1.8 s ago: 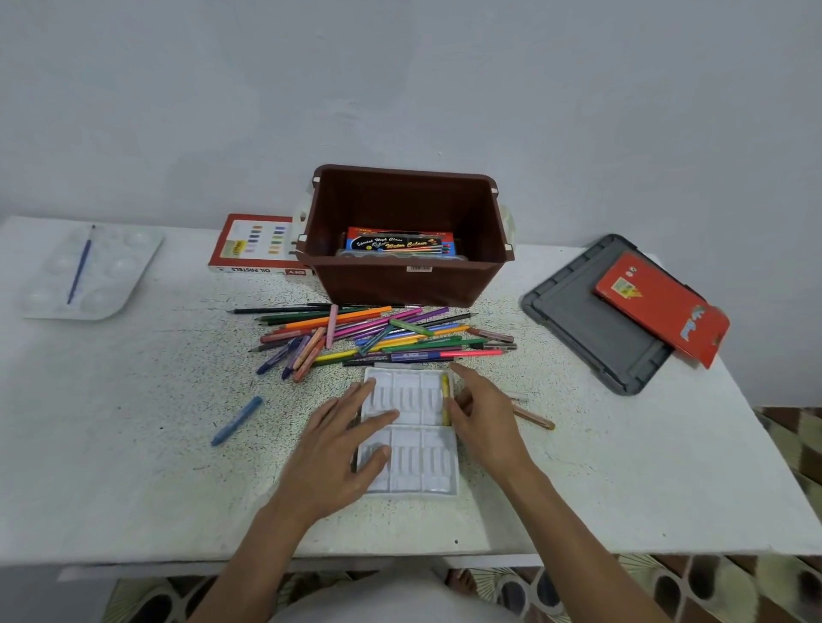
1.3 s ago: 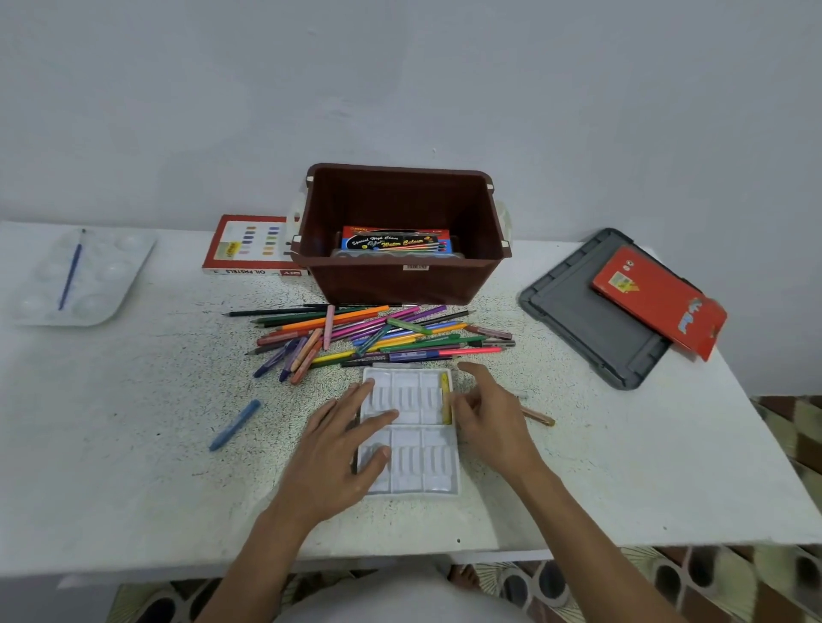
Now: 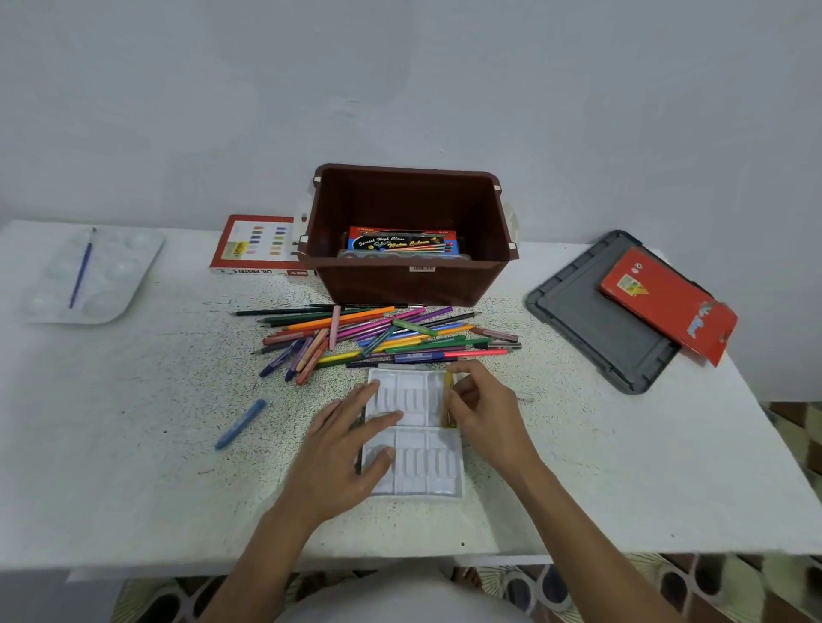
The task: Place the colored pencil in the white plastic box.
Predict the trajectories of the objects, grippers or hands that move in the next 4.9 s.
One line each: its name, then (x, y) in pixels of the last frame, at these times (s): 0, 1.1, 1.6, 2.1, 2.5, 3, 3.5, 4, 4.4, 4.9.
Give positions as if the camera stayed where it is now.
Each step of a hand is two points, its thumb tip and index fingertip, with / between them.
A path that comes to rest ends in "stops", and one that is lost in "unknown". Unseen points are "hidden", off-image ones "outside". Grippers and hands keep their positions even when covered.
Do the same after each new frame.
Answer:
brown oil pastel: (495, 334) (495, 334) (486, 330) (475, 340) (437, 394) (431, 399) stops
black oil pastel: (502, 346) (502, 346) (502, 346) (502, 346) (502, 346) (502, 346) (495, 345) (496, 349) (489, 349) (426, 396)
right hand: (448, 390)/(445, 371) (463, 364)/(462, 381) (494, 327)/(496, 333) (476, 338)/(473, 315) (438, 389)/(436, 368) (426, 397)/(433, 362) (494, 358)/(491, 344) (515, 367)/(511, 348) (486, 362)/(485, 325) (425, 395)/(423, 367)

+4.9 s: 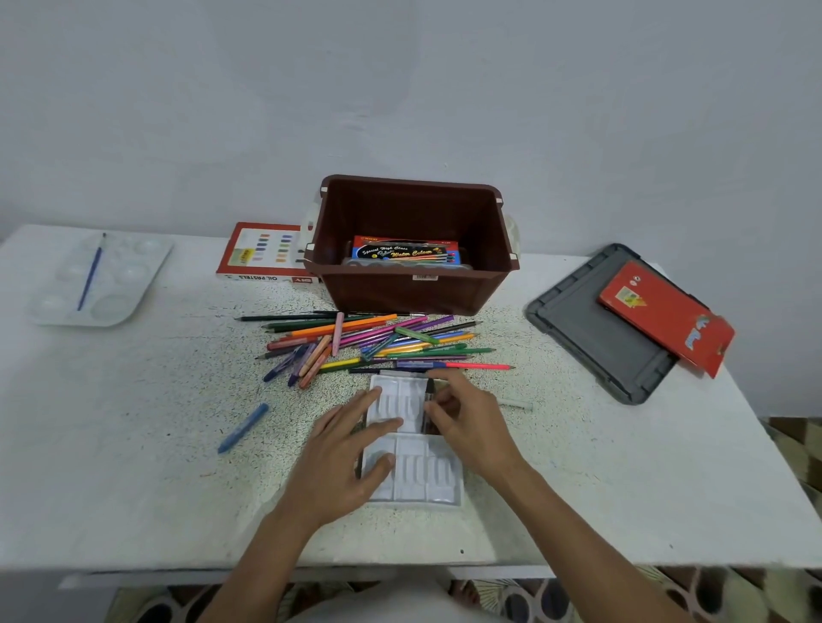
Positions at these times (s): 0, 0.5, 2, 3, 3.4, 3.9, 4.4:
dark green oil pastel: (379, 347) (379, 347) (388, 336) (415, 406) stops
left hand: (392, 452)/(401, 417) (392, 452)/(400, 417) (384, 347)/(395, 312) (419, 405)/(411, 386) (419, 395)/(412, 374) (410, 330)/(432, 318) (402, 343)/(407, 312)
right hand: (426, 401)/(425, 373) (421, 398)/(437, 342) (445, 430)/(446, 406) stops

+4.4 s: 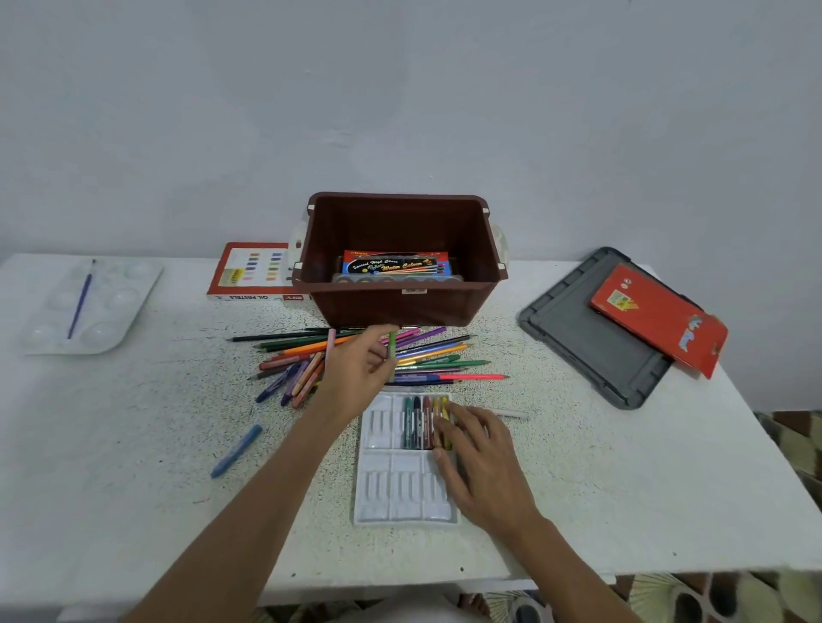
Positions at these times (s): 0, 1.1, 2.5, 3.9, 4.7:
light green oil pastel: (392, 346) (399, 422) stops
pink oil pastel: (330, 342) (330, 342) (378, 391) (388, 422) (388, 422)
red-orange oil pastel: (307, 388) (307, 388) hidden (315, 363) (356, 377)
left hand: (394, 358)/(397, 326) (397, 418)/(392, 395) (384, 396)/(380, 385) (318, 403)/(306, 374) (347, 382)/(353, 368)

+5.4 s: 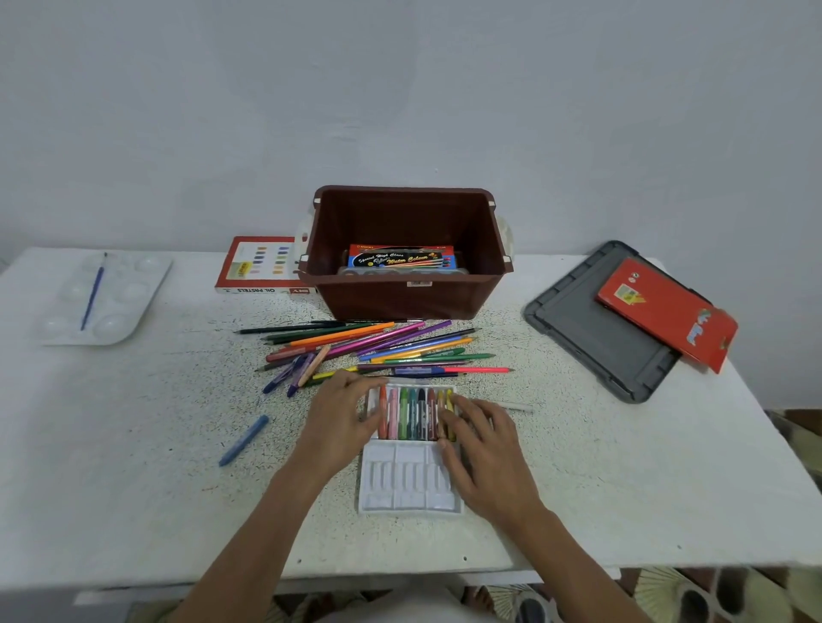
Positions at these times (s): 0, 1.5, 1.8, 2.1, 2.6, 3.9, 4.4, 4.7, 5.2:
light orange oil pastel: (313, 365) (322, 362) (335, 359) (370, 405) (374, 413) stops
purple oil pastel: (299, 376) (299, 376) (299, 376) (299, 376) (299, 376) (305, 366) (366, 450) (365, 474) (368, 478)
left hand: (384, 404)/(386, 374) (311, 378)/(305, 370) (322, 348)/(314, 330) (370, 382)/(368, 363) (382, 394)/(362, 372) (293, 379)/(287, 368) (369, 419)/(369, 410) (370, 437)/(372, 432) (374, 459)/(374, 436)

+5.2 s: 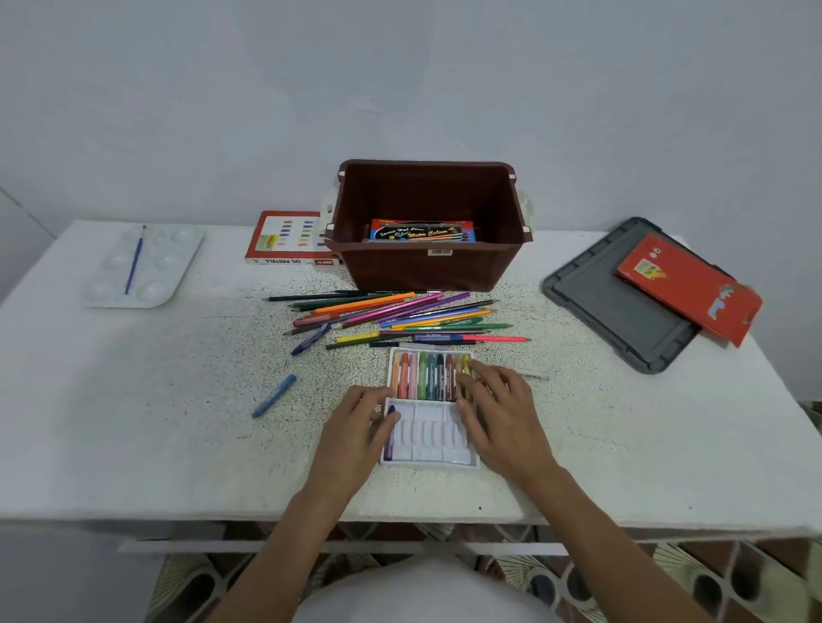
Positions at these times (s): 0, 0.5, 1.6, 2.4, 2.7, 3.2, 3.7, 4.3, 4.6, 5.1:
light blue oil pastel: (274, 396) (274, 396) (376, 420) (396, 440) stops
dark blue oil pastel: (311, 339) (311, 339) (311, 339) (311, 339) (311, 339) (311, 339) (355, 355) (407, 434) stops
left hand: (395, 415)/(395, 394) (393, 429)/(384, 407) (377, 417)/(380, 393) (405, 426)/(373, 389) (379, 400)/(357, 387) (307, 356)/(293, 345) (342, 350)/(334, 339) (413, 427)/(407, 389) (413, 430)/(386, 375) (407, 429)/(393, 370)
right hand: (465, 400)/(465, 377) (458, 405)/(461, 378) (461, 418)/(466, 384) (461, 422)/(469, 387) (460, 421)/(470, 388) (458, 423)/(467, 388) (459, 422)/(469, 389) (460, 422)/(469, 387) (460, 423)/(469, 388) (463, 415)/(469, 389)

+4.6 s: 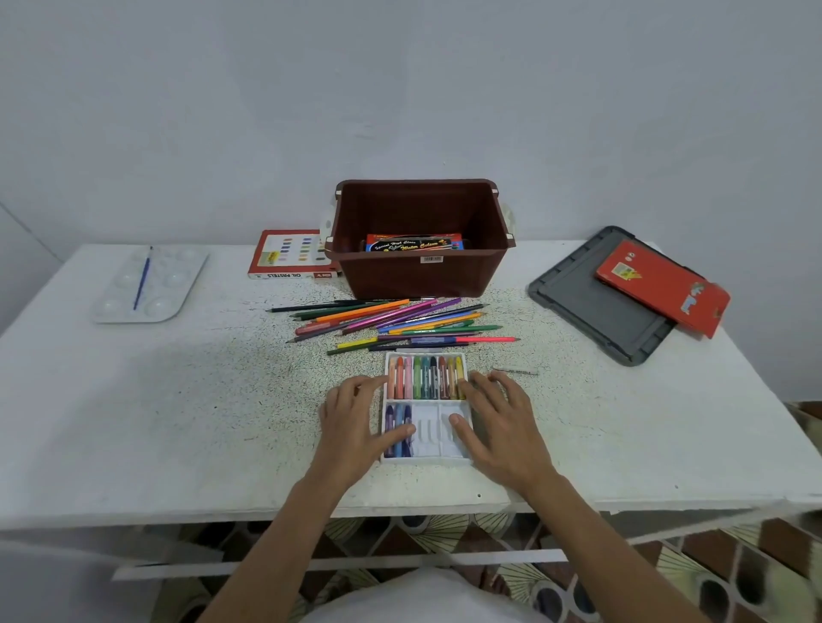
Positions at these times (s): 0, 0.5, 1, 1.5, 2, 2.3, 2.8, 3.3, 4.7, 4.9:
royal blue oil pastel: (433, 340) (433, 340) (433, 340) (433, 340) (443, 353) (428, 418) (416, 429) stops
peach oil pastel: hidden hidden hidden hidden hidden (487, 375) (487, 375) (487, 375) (427, 431) (427, 433)
left hand: (412, 424)/(385, 375) (407, 421)/(392, 369) (403, 417)/(391, 371) (403, 415)/(391, 371) (400, 411)/(391, 370) stops
right hand: (456, 415)/(464, 384) (459, 408)/(464, 385) (462, 346)/(457, 333) (446, 339)/(449, 333) (448, 361)/(446, 355) (433, 412)/(428, 393) (416, 420)/(411, 389) (430, 411)/(427, 381) (430, 421)/(425, 413) (427, 421)/(422, 408)

